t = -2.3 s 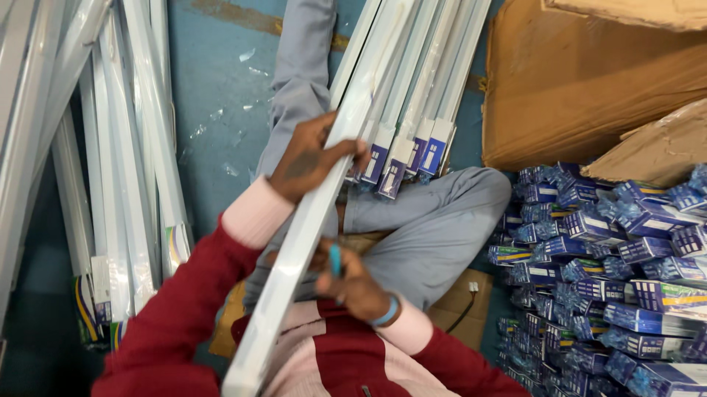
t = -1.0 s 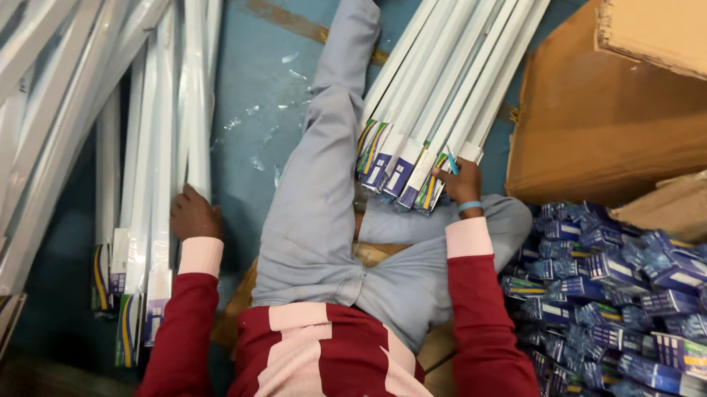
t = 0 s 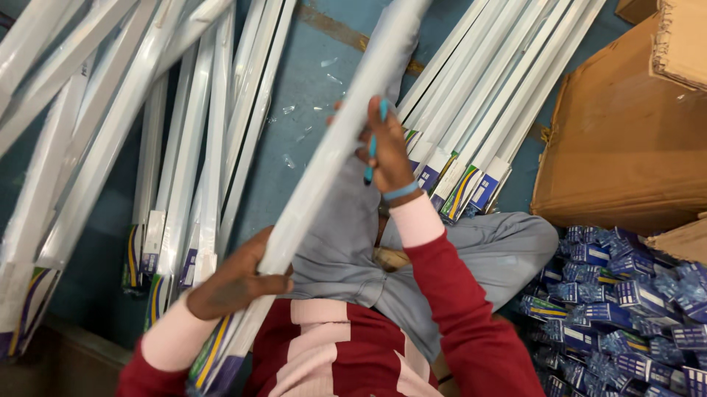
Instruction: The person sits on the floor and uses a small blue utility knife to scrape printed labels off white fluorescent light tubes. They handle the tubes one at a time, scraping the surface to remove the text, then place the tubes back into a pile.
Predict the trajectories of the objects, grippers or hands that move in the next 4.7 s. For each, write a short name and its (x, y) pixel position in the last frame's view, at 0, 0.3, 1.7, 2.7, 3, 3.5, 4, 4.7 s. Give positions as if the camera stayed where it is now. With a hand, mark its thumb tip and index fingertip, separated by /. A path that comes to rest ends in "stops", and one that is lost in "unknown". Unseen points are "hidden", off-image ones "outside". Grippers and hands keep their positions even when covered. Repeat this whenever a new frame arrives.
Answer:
blue utility knife: (376, 141) (417, 138) (403, 266) (414, 288) (479, 288) (429, 229) (444, 213) (442, 218)
white light tube: (348, 127) (398, 137) (381, 212) (380, 221) (375, 220) (405, 214) (401, 219) (402, 222)
left hand: (292, 282)/(297, 237) (329, 277)/(314, 217) (374, 181)/(398, 157) (383, 189)/(404, 165) (380, 188)/(401, 165) (392, 225)/(393, 199) (377, 238)/(378, 223) (384, 227)/(386, 215)
right hand: (371, 103)/(360, 97) (388, 124)/(395, 114) (402, 242)/(394, 229) (405, 257)/(384, 262) (481, 277)/(458, 272) (415, 198)/(430, 173) (417, 188)/(448, 165) (429, 187)/(441, 170)

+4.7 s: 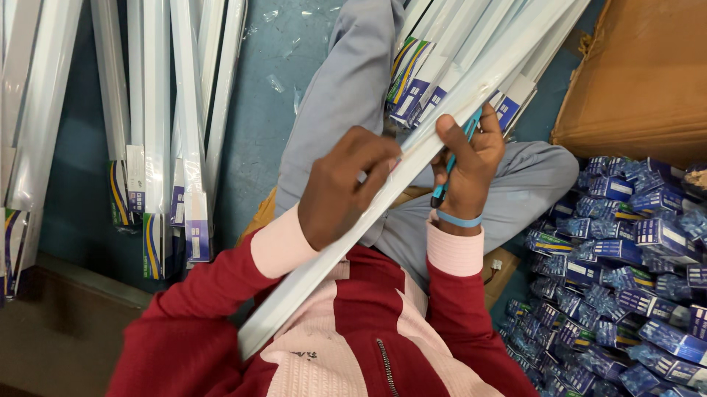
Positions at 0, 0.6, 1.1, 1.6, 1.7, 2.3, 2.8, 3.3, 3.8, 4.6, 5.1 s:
blue utility knife: (457, 154) (462, 149) (457, 156) (446, 160) (448, 158) (445, 166) (418, 182) (432, 169) (400, 155) (408, 163) (435, 132)
white light tube: (411, 158) (416, 148) (414, 150) (406, 151) (406, 151) (401, 161) (390, 142) (377, 121) (388, 131) stops
left hand: (389, 165)/(392, 151) (377, 178)/(388, 153) (380, 172)/(380, 162) (384, 154)/(377, 149) (389, 146)/(384, 142) (375, 135)/(371, 113) (380, 189)/(382, 135) (366, 153)/(371, 117) (372, 157)/(388, 139) stops
right hand: (445, 116)/(461, 94) (430, 123)/(473, 95) (431, 125)/(470, 100) (414, 131)/(460, 113) (408, 132)/(455, 116) (428, 137)/(441, 115) (385, 161)/(412, 153) (430, 176)/(431, 145) (407, 167)/(402, 142) (412, 171)/(410, 148) (435, 143)/(438, 120)

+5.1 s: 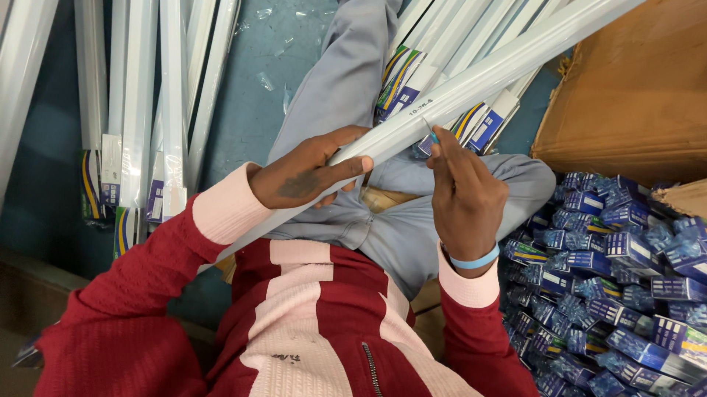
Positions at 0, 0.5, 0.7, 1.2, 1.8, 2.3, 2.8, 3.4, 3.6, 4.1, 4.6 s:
blue utility knife: (435, 139) (434, 141) (432, 138) (481, 169) (483, 133) (509, 124) (463, 156) (510, 139) (467, 154) (425, 184) (487, 178)
white light tube: (392, 135) (392, 135) (392, 134) (389, 136) (387, 140) (389, 143) (390, 137) (390, 145) (392, 148) (407, 163) (439, 128)
left hand: (370, 162)/(383, 144) (370, 165)/(383, 145) (369, 165)/(382, 146) (369, 165)/(381, 148) (369, 168)/(382, 150) (369, 169)/(383, 152) (372, 166)/(387, 148) (371, 172)/(384, 161) (373, 175)/(384, 167) (386, 206)/(393, 165) (395, 185)/(403, 119)
right hand: (434, 149)/(439, 127) (433, 150)/(437, 127) (433, 154)/(436, 132) (449, 161)/(434, 145) (435, 137)/(412, 125) (476, 128)/(445, 116) (421, 158)/(417, 153) (470, 136)/(457, 135) (441, 155)/(454, 141) (416, 174)/(420, 163) (468, 169)/(471, 162)

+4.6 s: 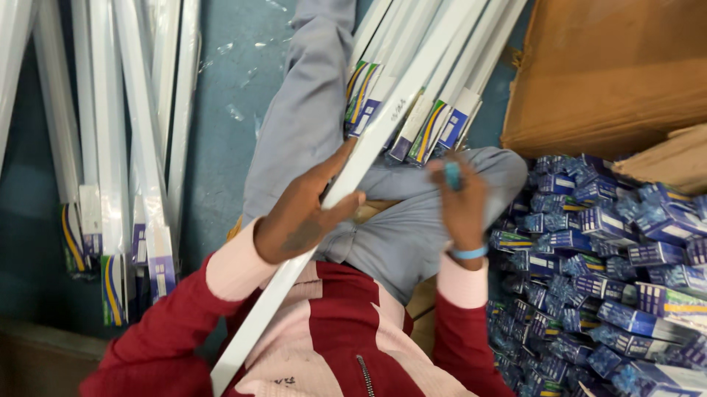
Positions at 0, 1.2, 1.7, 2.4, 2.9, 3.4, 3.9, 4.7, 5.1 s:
blue utility knife: (453, 175) (505, 88) (503, 99) (488, 107) (441, 150) (426, 60) (337, 216) (428, 149) (447, 132)
white light tube: (373, 141) outside (589, 9) outside stops
white light tube: (141, 116) (141, 116) (141, 116) (144, 73) (135, 89) (361, 65) (293, 141) (334, 152) (330, 118)
left hand: (360, 196)/(358, 133) (424, 239)/(428, 183) (389, 199)/(405, 154) (193, 178)/(154, 153) (187, 182)/(174, 169) (289, 249)/(280, 199) (335, 139)/(325, 89) (329, 226)/(333, 159) (329, 225)/(334, 161)
right hand: (434, 169)/(436, 162) (472, 81)/(495, 70) (471, 91)/(494, 65) (478, 86)/(489, 82) (414, 129)/(415, 124) (410, 30)/outside (306, 216)/(310, 175) (423, 149)/(430, 145) (405, 127)/(394, 125)

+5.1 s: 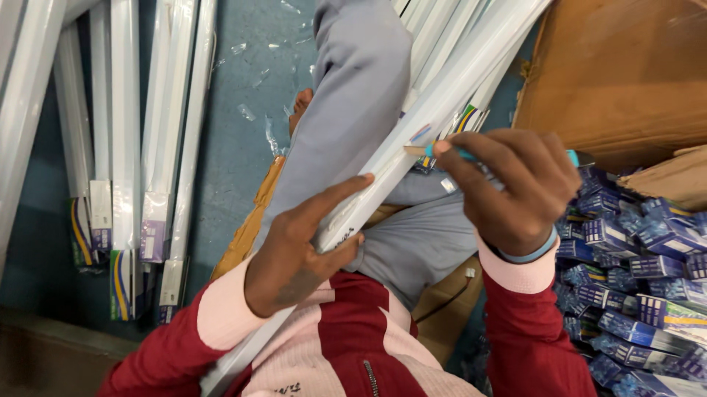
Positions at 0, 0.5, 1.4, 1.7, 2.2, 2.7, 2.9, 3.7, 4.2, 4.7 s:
blue utility knife: (492, 156) (500, 151) (518, 144) (490, 186) (481, 183) (475, 181) (474, 177) (470, 185) (469, 184) (462, 187)
white light tube: (398, 154) (386, 151) (403, 173) (420, 190) (414, 190) (411, 193) (408, 190) (405, 197) stops
left hand: (358, 240)/(365, 176) (356, 243)/(362, 178) (364, 255)/(369, 191) (381, 259)/(376, 199) (407, 176)/(400, 168) (401, 156)/(392, 158) (401, 172)/(396, 158) (399, 157)/(399, 159) (396, 162)/(386, 161) (415, 162)/(394, 168)
right hand: (446, 147)/(436, 146) (459, 141)/(442, 147) (503, 141)/(520, 132) (468, 156)/(461, 128) (436, 159)/(435, 140) (431, 162)/(430, 139) (427, 160)/(431, 136) (426, 162)/(427, 137) (414, 159)/(427, 137) (420, 166)/(427, 141)

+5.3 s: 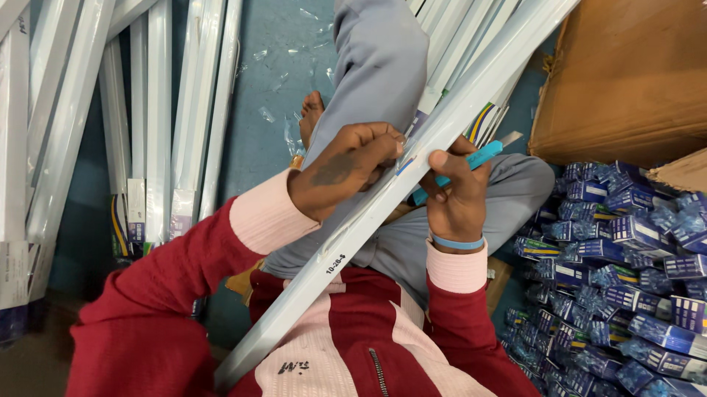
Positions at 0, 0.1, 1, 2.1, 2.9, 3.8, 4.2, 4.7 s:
blue utility knife: (466, 165) (466, 165) (456, 168) (458, 187) (459, 163) (401, 186) stops
white light tube: (402, 180) (403, 180) (396, 172) (376, 141) (415, 138) (409, 127) stops
left hand: (399, 143)/(407, 160) (398, 145)/(406, 164) (405, 174)/(399, 160) (363, 163)/(379, 130) (370, 210)/(370, 158) (373, 199)/(380, 150) (379, 201)/(386, 150) (379, 200)/(386, 149)
right hand: (440, 156)/(433, 135) (442, 156)/(433, 135) (429, 149)/(424, 132) (433, 180)/(449, 158) (453, 163)/(450, 149) (406, 194)/(409, 172) (406, 197)/(411, 175) (410, 199)/(415, 179)

